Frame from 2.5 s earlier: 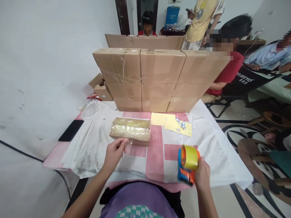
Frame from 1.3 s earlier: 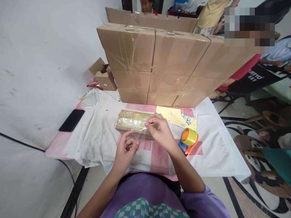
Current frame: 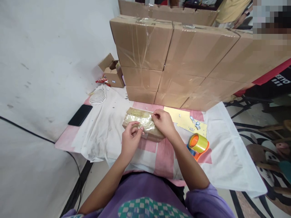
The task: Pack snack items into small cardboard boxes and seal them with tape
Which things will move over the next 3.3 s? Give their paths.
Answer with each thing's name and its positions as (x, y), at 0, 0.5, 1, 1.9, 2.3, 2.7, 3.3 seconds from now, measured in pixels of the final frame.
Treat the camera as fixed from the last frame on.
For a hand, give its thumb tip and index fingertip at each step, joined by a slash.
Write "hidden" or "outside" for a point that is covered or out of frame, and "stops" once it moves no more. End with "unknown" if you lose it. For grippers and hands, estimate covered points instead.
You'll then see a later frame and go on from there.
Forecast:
left hand: (143, 128)/(140, 125) (143, 125)/(140, 126) (140, 127)/(136, 128) (140, 126)/(137, 125) (141, 125)/(137, 126) (144, 136)/(147, 131) (141, 143)/(142, 139)
right hand: (154, 116)/(152, 119) (152, 115)/(151, 119) (153, 115)/(152, 118) (153, 113)/(151, 115) (154, 115)/(156, 114) (147, 115)/(153, 117) (161, 133)/(162, 118)

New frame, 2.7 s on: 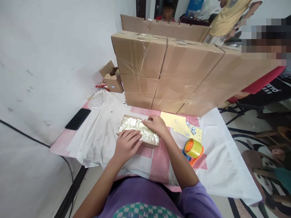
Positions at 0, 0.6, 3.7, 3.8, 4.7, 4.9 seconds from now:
small taped cardboard box: (138, 131) (138, 132) (224, 115) stops
small cardboard box with tape-covered flaps: (113, 79) (113, 79) (97, 95) (93, 107) (118, 156) (123, 150)
left hand: (140, 140)/(143, 136) (137, 147)/(138, 143) (93, 103)/(93, 100) (88, 116)/(88, 117) (93, 153)/(85, 155) (98, 148)/(91, 147)
right hand: (143, 120)/(149, 122) (156, 138)/(158, 123) unknown

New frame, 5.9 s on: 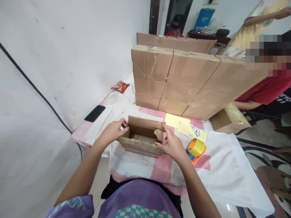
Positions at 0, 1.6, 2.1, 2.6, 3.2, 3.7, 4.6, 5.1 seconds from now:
red snack packet: (120, 87) (120, 85) (124, 95) (138, 126) (144, 134) (148, 133) stops
left hand: (130, 130)/(125, 127) (118, 84)/(117, 84) unknown

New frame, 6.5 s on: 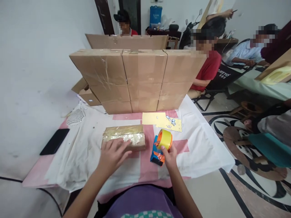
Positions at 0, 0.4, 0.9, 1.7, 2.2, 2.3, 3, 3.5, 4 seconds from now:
orange and blue tape dispenser: (162, 147) (159, 150) (169, 137) (184, 141) (191, 142) (189, 140) stops
strip of clear tape: hidden hidden (155, 159) (146, 161) (141, 162) (136, 161) (129, 151) (120, 136) (124, 135)
left hand: (131, 152)/(132, 142) (153, 160)/(155, 161) (157, 161)/(156, 169) (160, 177)/(159, 180) (140, 166)/(140, 162) (134, 163)/(134, 159) (129, 157)/(128, 148) (119, 143)/(112, 131) (115, 145)/(118, 139)
right hand: (161, 145)/(159, 142) (166, 148)/(156, 153) (183, 134)/(176, 142) unknown

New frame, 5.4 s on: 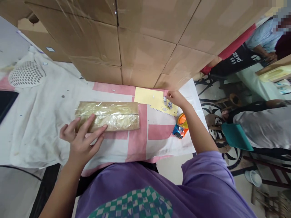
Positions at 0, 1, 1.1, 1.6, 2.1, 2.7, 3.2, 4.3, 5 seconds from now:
small blue-edged white label: (167, 97) (168, 135) (167, 135) (168, 139) (166, 140) (168, 139) (169, 139) (174, 138) (178, 140)
left hand: (102, 134)/(104, 129) (164, 136)/(165, 136) (163, 136)/(162, 139) (165, 142)/(168, 141) (165, 135)/(163, 141) (168, 135)/(165, 141) (169, 135)/(165, 140) (162, 136)/(164, 140) (163, 102)/(161, 103)
right hand: (168, 98)/(168, 100) (171, 137)/(172, 138) (170, 136)/(172, 136) (171, 139)/(170, 141) (167, 136)/(167, 140) (169, 135)/(170, 139) (170, 136)/(172, 136) (181, 139)/(181, 141) (183, 141)/(179, 141)

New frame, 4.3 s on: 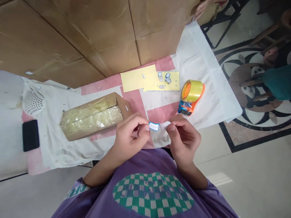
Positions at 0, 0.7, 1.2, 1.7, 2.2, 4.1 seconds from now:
small cardboard box with tape-covered flaps: (95, 116) (95, 116) (95, 116) (103, 116) (102, 115) (96, 135)
small blue-edged white label: (159, 126) (173, 124) (158, 117) (129, 108) (127, 107) hidden
left hand: (145, 127)/(146, 132) (156, 78)/(154, 80) (139, 56)/(136, 60) (76, 113)/(68, 109) (77, 111)/(71, 107) (52, 123)/(62, 105)
right hand: (170, 125)/(168, 128) (179, 124)/(175, 125) (160, 117)/(157, 118) (132, 106)/(125, 101) (130, 106)/(127, 106) (136, 162)/(139, 104)

